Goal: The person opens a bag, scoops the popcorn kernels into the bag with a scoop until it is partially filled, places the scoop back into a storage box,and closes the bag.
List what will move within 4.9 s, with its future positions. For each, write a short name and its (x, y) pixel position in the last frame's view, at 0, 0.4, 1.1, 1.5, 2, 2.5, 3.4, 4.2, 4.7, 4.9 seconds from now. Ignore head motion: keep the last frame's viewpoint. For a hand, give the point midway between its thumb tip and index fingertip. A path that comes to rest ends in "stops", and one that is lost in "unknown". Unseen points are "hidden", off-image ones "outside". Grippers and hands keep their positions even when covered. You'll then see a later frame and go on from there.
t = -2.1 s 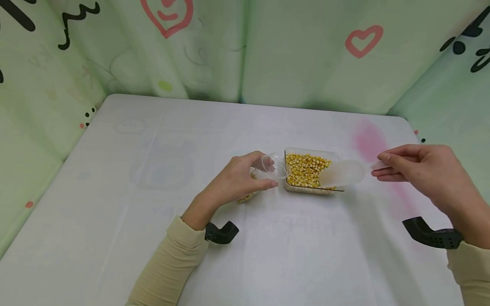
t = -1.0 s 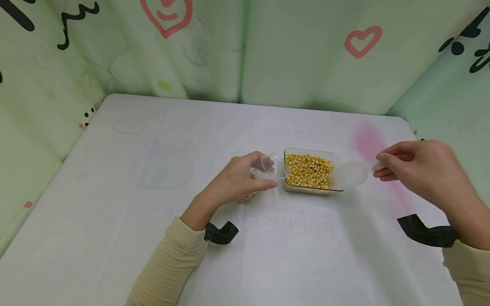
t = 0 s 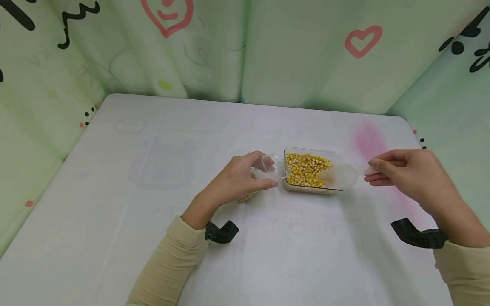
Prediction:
clear plastic spouted bag: (260, 176) (260, 176) (260, 176) (260, 175) (260, 175) (261, 175) (260, 175) (251, 174) (255, 175) (256, 175)
translucent plastic scoop: (344, 176) (340, 176) (336, 178) (334, 178) (333, 177) (332, 177) (333, 177) (334, 174) stops
left hand: (279, 177) (278, 176) (279, 177) (279, 177) (279, 176) (279, 176) (279, 175) (272, 166) (278, 169) (279, 170)
right hand: (372, 162) (367, 165) (363, 171) (361, 173) (359, 174) (359, 175) (362, 176) (368, 173) (371, 172) (372, 171)

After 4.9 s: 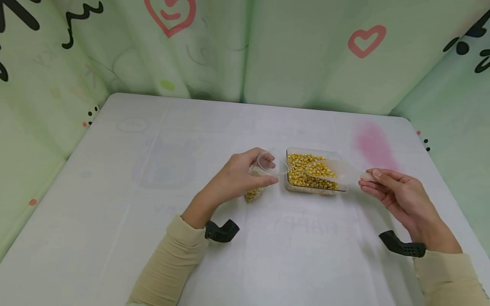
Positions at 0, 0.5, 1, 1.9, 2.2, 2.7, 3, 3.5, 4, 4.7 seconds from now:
translucent plastic scoop: (338, 172) (342, 168) (342, 164) (328, 159) (324, 160) (317, 161) (315, 161) (315, 160) (315, 160) (331, 156)
right hand: (375, 172) (379, 166) (381, 162) (366, 153) (364, 153) (358, 152) (356, 151) (357, 150) (358, 149) (375, 149)

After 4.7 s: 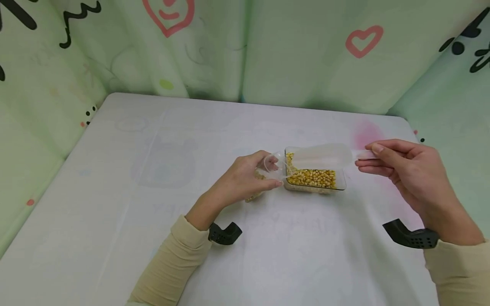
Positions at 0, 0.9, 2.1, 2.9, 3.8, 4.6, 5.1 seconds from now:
translucent plastic scoop: (329, 156) (337, 158) (341, 167) (342, 171) (341, 175) (337, 176) (333, 176)
right hand: (373, 148) (380, 152) (377, 159) (376, 160) (374, 161) (367, 162) (364, 166)

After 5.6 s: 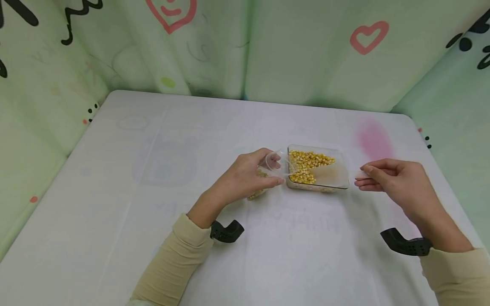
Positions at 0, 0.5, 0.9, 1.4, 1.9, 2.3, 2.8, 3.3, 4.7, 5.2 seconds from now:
translucent plastic scoop: (334, 175) (331, 176) (329, 177) (331, 176) (330, 175) (327, 174) stops
right hand: (366, 169) (363, 174) (360, 176) (362, 171) (361, 168) (360, 169) (356, 168) (352, 168) (356, 171) (358, 172)

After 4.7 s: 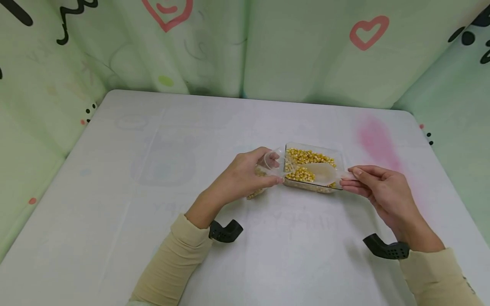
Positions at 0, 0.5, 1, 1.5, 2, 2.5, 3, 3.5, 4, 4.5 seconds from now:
translucent plastic scoop: (322, 173) (324, 172) (325, 171) (328, 167) (333, 161) (335, 158) (329, 157) (319, 156) (316, 157) (315, 157)
right hand: (354, 169) (357, 171) (361, 172) (365, 168) (373, 160) (376, 156) (371, 153) (361, 149) stops

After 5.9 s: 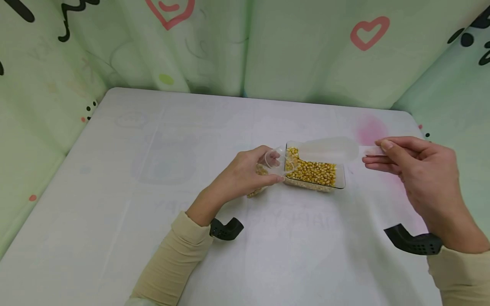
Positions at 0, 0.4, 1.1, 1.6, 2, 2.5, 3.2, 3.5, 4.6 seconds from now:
translucent plastic scoop: (335, 150) (340, 152) (347, 155) (353, 158) (354, 158) (349, 160) (338, 162) (337, 162) (331, 165)
right hand: (381, 144) (384, 146) (386, 150) (390, 150) (391, 151) (383, 151) (370, 152) (368, 152) (360, 159)

